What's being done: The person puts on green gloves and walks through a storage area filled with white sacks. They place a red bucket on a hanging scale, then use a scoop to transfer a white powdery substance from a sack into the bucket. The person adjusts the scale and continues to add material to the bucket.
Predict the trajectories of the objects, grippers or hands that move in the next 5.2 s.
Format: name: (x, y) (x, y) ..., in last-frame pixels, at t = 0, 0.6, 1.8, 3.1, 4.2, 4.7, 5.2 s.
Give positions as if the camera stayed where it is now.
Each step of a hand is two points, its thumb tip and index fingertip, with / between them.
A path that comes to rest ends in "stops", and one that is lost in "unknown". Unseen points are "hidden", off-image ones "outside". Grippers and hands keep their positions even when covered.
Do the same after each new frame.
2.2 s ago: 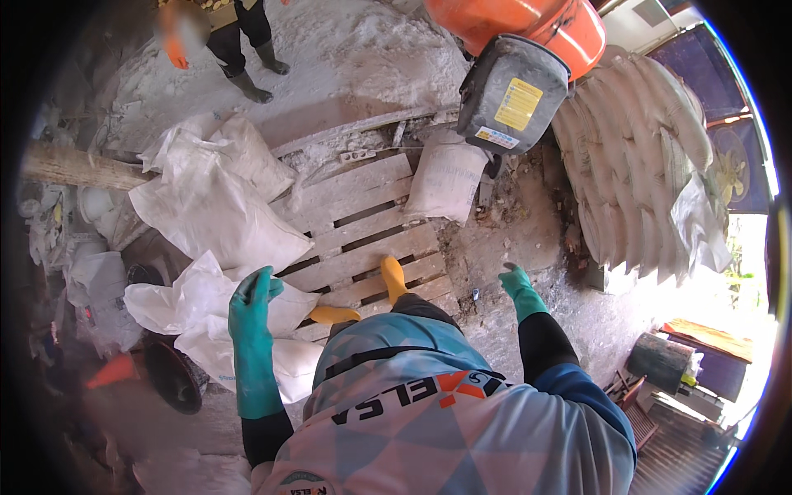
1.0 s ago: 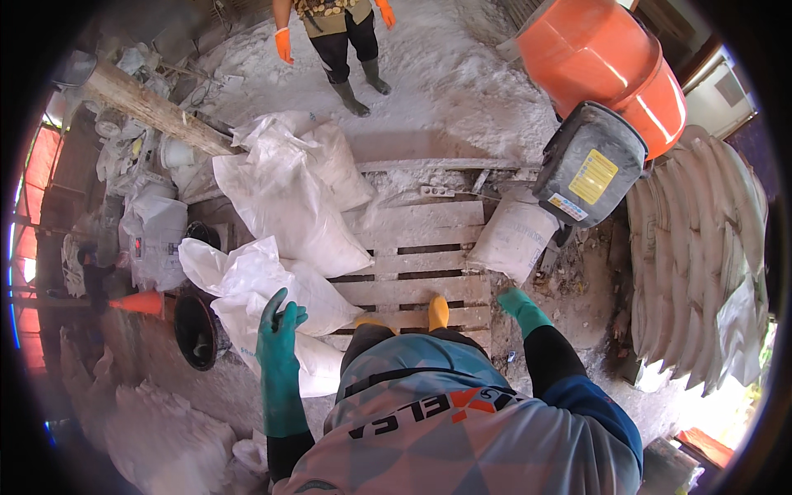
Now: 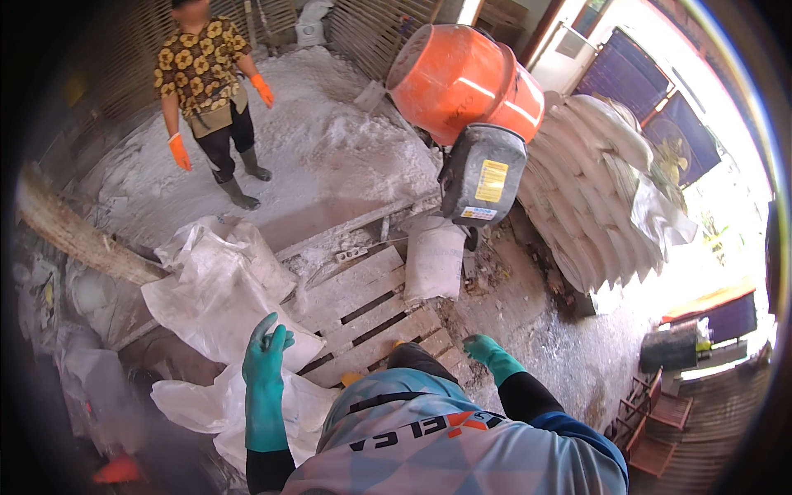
left hand: (280, 329)/(274, 316) (294, 296)/(290, 285) (340, 186)/(331, 181) (318, 200)/(310, 196) (334, 191)/(327, 189) (363, 177)/(360, 171) (463, 227)/(465, 222)
right hand: (464, 346)/(461, 344) (477, 335)/(485, 337) (506, 155)/(517, 148) (490, 149)/(493, 139) (508, 177)/(525, 169) (505, 328)/(504, 333) (430, 464)/(428, 466)

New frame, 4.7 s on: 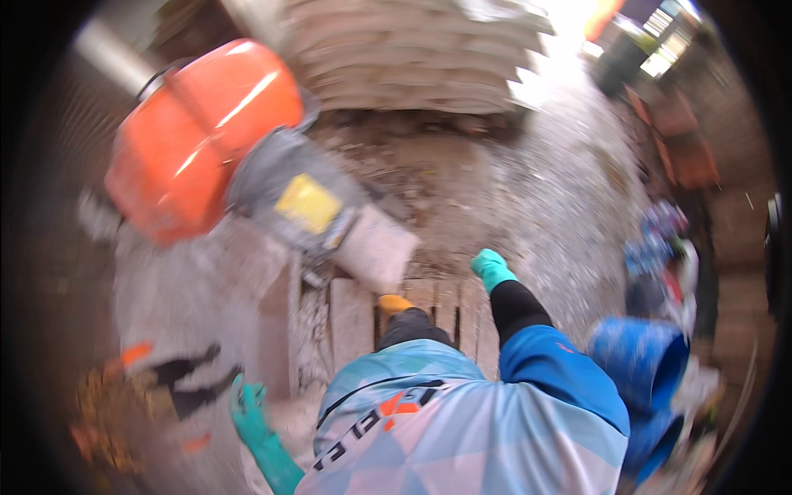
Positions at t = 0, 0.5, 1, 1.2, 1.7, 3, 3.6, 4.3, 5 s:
left hand: (244, 386)/(238, 376) (334, 309)/(331, 290) (550, 305)/(546, 282) (612, 325)/(613, 303) (644, 344)/(645, 331) (658, 455)/(663, 451) (648, 479)/(650, 478) (651, 461)/(654, 456) (644, 475)/(643, 470)
right hand: (475, 261)/(480, 260) (535, 409)/(537, 407) (535, 452)/(533, 453) (541, 451)/(536, 453) (497, 468)/(492, 470) outside outside (622, 470)/(620, 469) (646, 431)/(648, 430)

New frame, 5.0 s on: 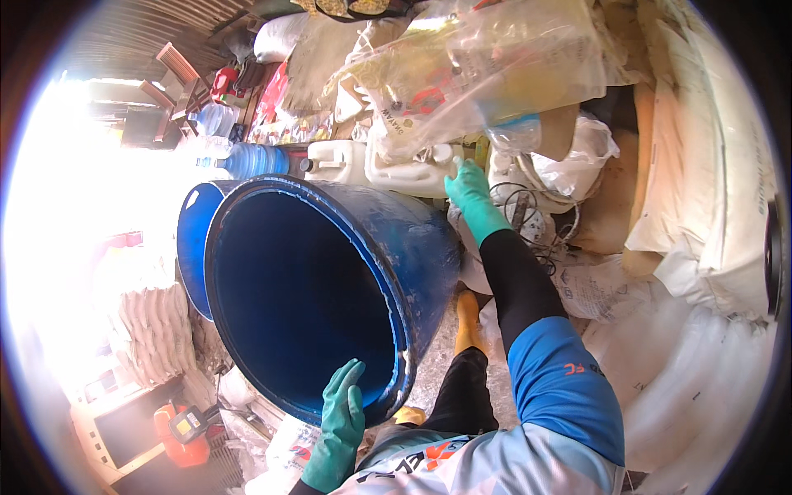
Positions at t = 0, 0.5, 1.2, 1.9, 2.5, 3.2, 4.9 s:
dirty grey-brown rag: hidden hidden (519, 220) (205, 430) (242, 446) (212, 417) (190, 452)
left hand: (354, 387)/(358, 369) (264, 420)/(263, 408) (306, 484)/(310, 482) (263, 455)/(250, 452) (253, 455)/(246, 454) (211, 417)/(214, 415) (190, 453)/(191, 453)
right hand: (448, 176)/(460, 159) (443, 142)/(450, 133) (517, 212)/(515, 198) (213, 436)/(202, 430) (239, 445)/(237, 444) (200, 412)/(193, 411) (190, 450)/(189, 449)

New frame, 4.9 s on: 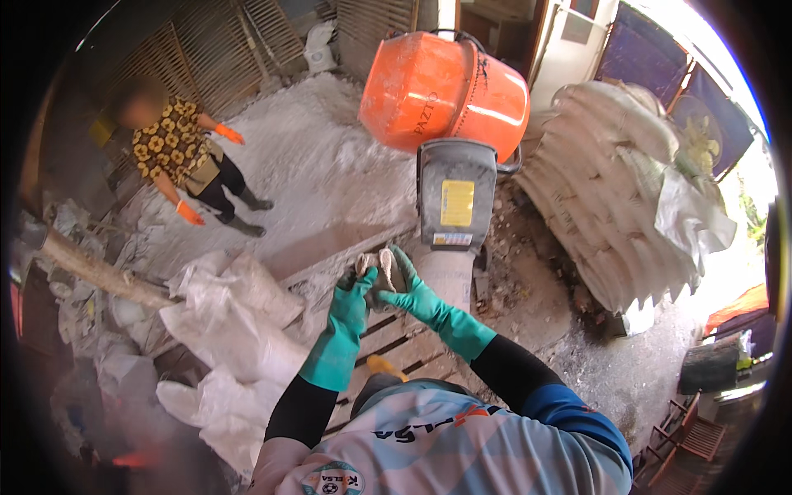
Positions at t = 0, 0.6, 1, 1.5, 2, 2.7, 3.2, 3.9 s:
dirty grey-brown rag: (379, 269) (483, 189) (399, 175) (484, 152) (436, 150) (504, 167) (436, 162) (483, 160)
left hand: (375, 273)/(377, 263) (330, 256)/(336, 254) (281, 268)/(288, 270) (252, 259)/(258, 261) (255, 245)/(261, 247) (246, 273)/(250, 275) (248, 256)/(252, 258) (247, 269)/(250, 270)
right hand: (382, 295)/(394, 248) (491, 186)/(483, 178) (403, 172)/(403, 172) (476, 148)/(476, 148) (429, 153)/(428, 153) (495, 164)/(500, 164) (440, 161)/(441, 159) (492, 160)/(489, 155)

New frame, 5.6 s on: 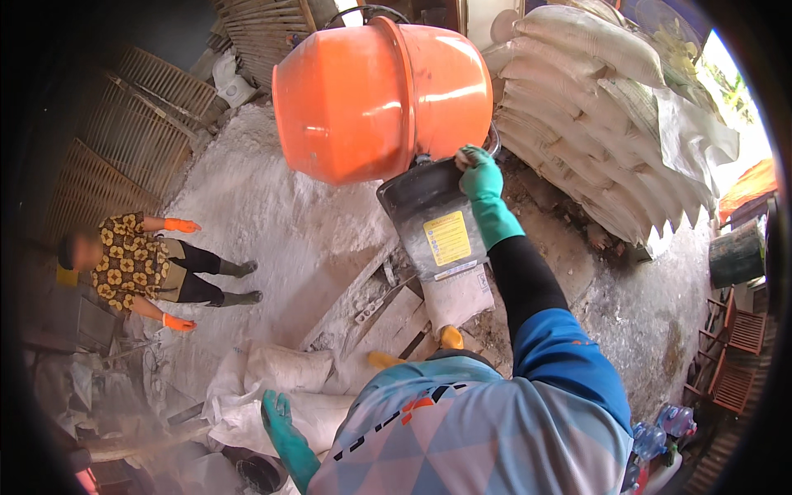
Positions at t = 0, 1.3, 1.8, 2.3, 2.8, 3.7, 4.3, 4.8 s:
dirty grey-brown rag: (465, 158) (419, 224) (405, 195) (410, 193) hidden hidden hidden hidden
right hand: (461, 154)/(458, 151) (422, 229)/(421, 224) (399, 225)/(401, 222) (403, 228)/(407, 222) (410, 240)/(414, 231) (270, 376)/(271, 371) (244, 419)/(243, 413) (391, 223)/(392, 218)

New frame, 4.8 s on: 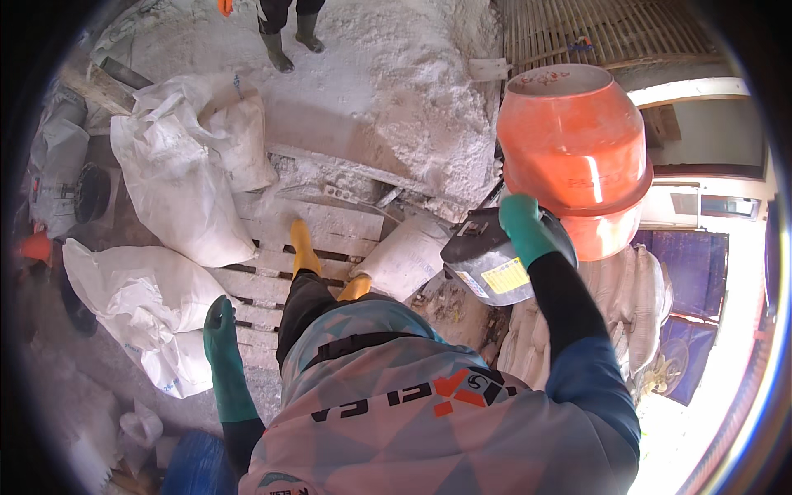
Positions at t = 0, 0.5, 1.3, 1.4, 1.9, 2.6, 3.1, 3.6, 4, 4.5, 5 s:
dirty grey-brown rag: hidden hidden hidden hidden hidden hidden (512, 232) (520, 224) (526, 217) (517, 218) (575, 286)
left hand: (224, 302)/(223, 297) (234, 252)/(230, 248) (233, 222)/(228, 220) (238, 228)/(231, 226) (251, 244)/(243, 243) (255, 231)/(246, 230) (274, 193)/(266, 191) (234, 245)/(228, 246) (267, 199)/(262, 194) (275, 182)/(272, 175) (268, 173)/(264, 168)
right hand: (499, 215)/(500, 212) (489, 228)/(492, 228) (445, 267)/(447, 267) (437, 269)/(438, 270) (448, 240)/(449, 241) (453, 236)/(455, 236) (509, 239)/(512, 241) (458, 227)/(461, 229) (507, 232)/(509, 232) (512, 230)/(508, 223) (574, 278)/(579, 273)

